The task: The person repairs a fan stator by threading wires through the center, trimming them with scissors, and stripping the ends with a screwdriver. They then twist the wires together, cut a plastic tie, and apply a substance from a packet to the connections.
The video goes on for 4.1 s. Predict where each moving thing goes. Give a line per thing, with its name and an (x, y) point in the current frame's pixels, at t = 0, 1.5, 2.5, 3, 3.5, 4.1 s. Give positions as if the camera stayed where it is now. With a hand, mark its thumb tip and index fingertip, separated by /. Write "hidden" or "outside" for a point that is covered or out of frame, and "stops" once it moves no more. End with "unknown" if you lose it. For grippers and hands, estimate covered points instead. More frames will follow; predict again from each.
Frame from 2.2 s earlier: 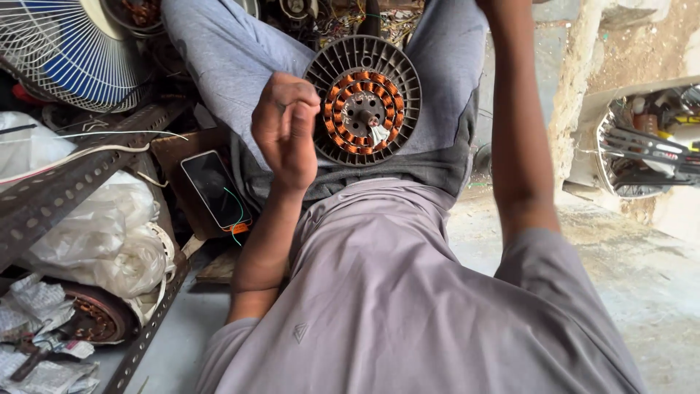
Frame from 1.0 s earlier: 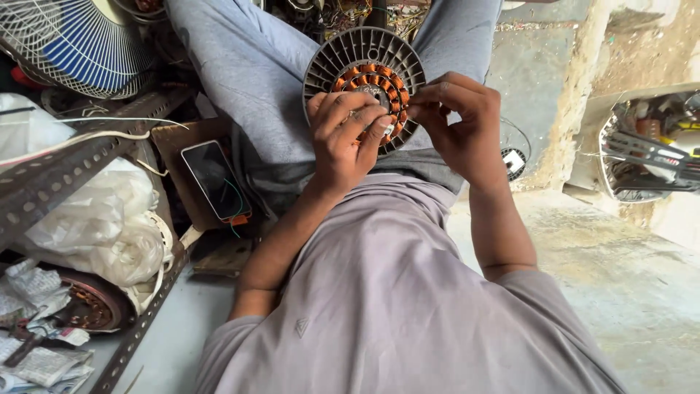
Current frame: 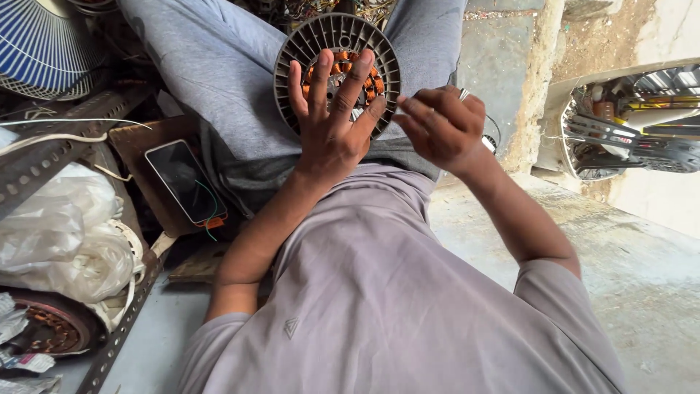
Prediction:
fan stator with copper coils: (343, 90) (348, 80) (329, 85) (332, 84) (352, 77) (355, 80)
left hand: (375, 102)/(382, 98) (381, 97)/(384, 93) (371, 94)/(369, 87) (379, 99)/(381, 94) (394, 113)/(403, 88) (396, 119)/(399, 87)
right hand: (395, 111)/(403, 97) (405, 113)/(404, 105) (385, 78)/(367, 73) (397, 92)/(379, 98) (409, 126)/(415, 123) (400, 129)/(410, 116)

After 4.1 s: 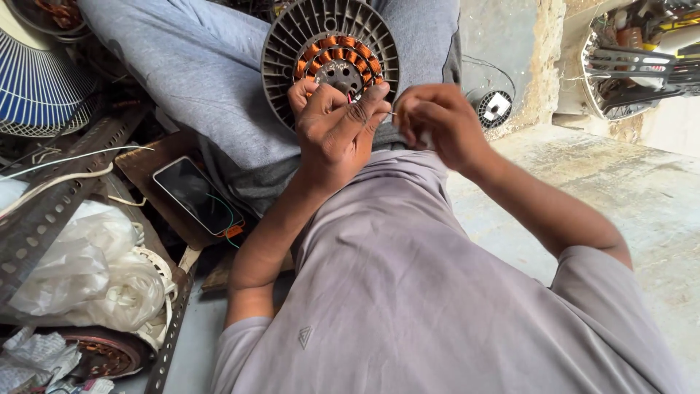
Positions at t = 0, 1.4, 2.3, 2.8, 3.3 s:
left hand: (390, 107)/(386, 75) (379, 118)/(368, 89) (368, 103)/(382, 84) (369, 97)/(376, 77) (369, 99)/(384, 80)
right hand: (396, 118)/(405, 102) (414, 97)/(410, 102) (392, 116)/(391, 123) (384, 104)/(390, 105) (390, 112)/(393, 108)

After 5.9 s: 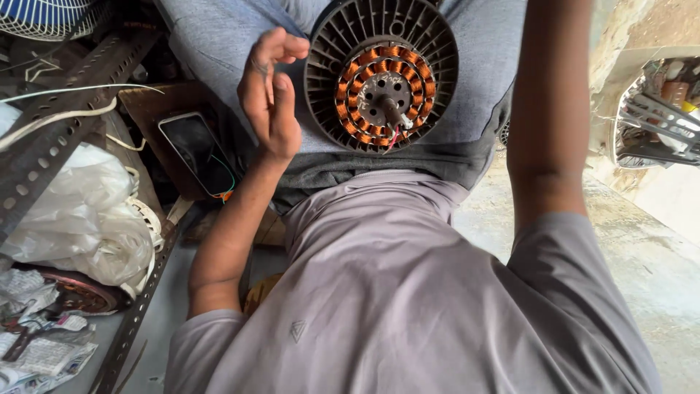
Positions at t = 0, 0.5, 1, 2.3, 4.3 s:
fan stator with copper coils: (385, 96) (385, 96) (352, 102) (349, 124) (343, 247)
left hand: (284, 80)/(289, 39) (241, 30)/outside (368, 124)/(365, 104) (314, 110)/(351, 99) unknown

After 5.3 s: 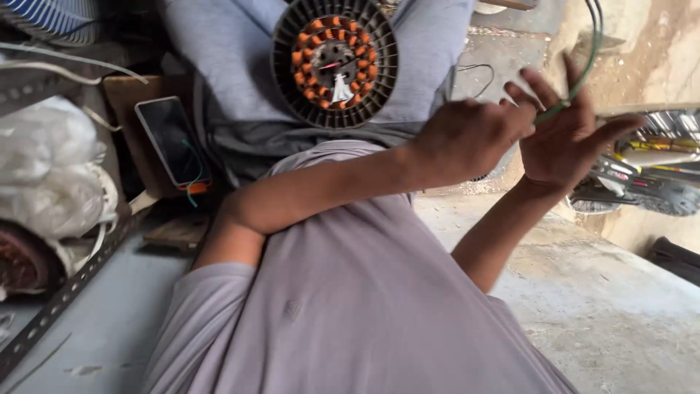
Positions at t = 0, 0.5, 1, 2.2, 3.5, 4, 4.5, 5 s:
black two-lead test cable: (569, 96) (501, 146) (557, 77) (545, 163) hidden hidden hidden (370, 149)
thin green wire: (588, 63) (635, 191) hidden hidden (517, 92) stops
left hand: (533, 134)/(520, 128) (485, 149)/(469, 145) (627, 133)/(626, 128) (474, 179)/(495, 178) unknown

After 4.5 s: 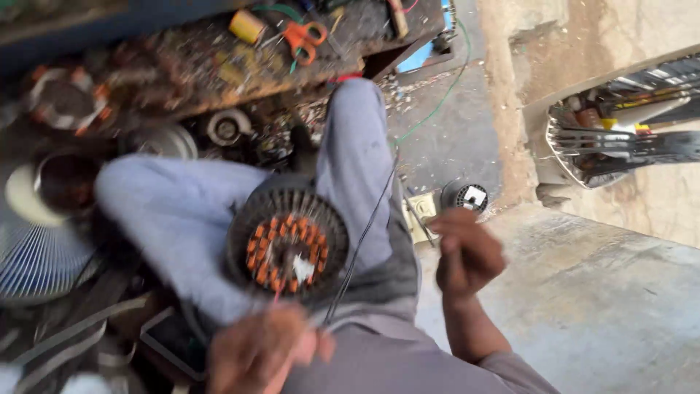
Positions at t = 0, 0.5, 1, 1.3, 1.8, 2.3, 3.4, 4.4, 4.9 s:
black two-lead test cable: hidden (313, 375) (322, 382) (334, 360) (340, 351) (360, 352) (335, 340) (346, 346) (348, 356)
right hand: (446, 231)/(438, 224) (321, 384)/(313, 370) (369, 375)/(363, 365) (367, 342)/(361, 337) (347, 352)/(341, 345) (358, 356)/(351, 349) (341, 329)/(338, 325) (351, 353)/(346, 344) (354, 342)/(350, 333)

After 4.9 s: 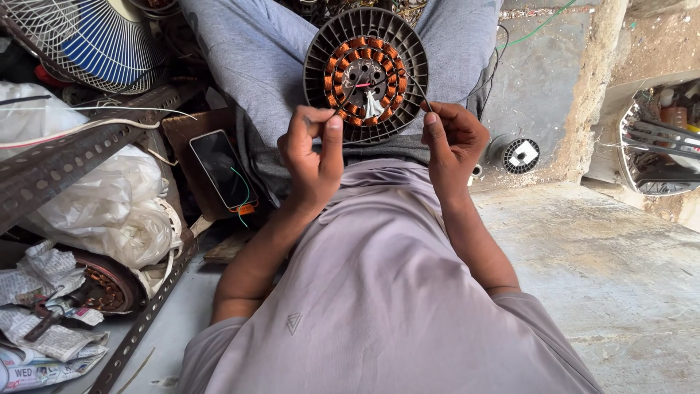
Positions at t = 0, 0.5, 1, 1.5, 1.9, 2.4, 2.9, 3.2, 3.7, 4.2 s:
black two-lead test cable: (427, 107) (430, 105) (427, 103) (426, 111) (402, 118) (399, 121) (396, 124) (400, 124) (380, 127) (420, 137)
left hand: (332, 116)/(330, 119) (343, 116)/(341, 120) (339, 123)/(337, 126) (320, 127)/(318, 132) (323, 128)/(320, 132) (320, 126)/(320, 128) (331, 114)/(330, 119) (340, 116)/(339, 124) (340, 116)/(340, 122) (383, 155)/(388, 149)
right hand: (428, 115)/(425, 107) (431, 112)/(427, 104) (429, 110)/(425, 103) (429, 119)/(425, 112) (405, 128)/(401, 118) (403, 131)/(401, 121) (398, 133)/(395, 123) (402, 134)/(399, 125) (386, 134)/(383, 123) (397, 157)/(394, 149)

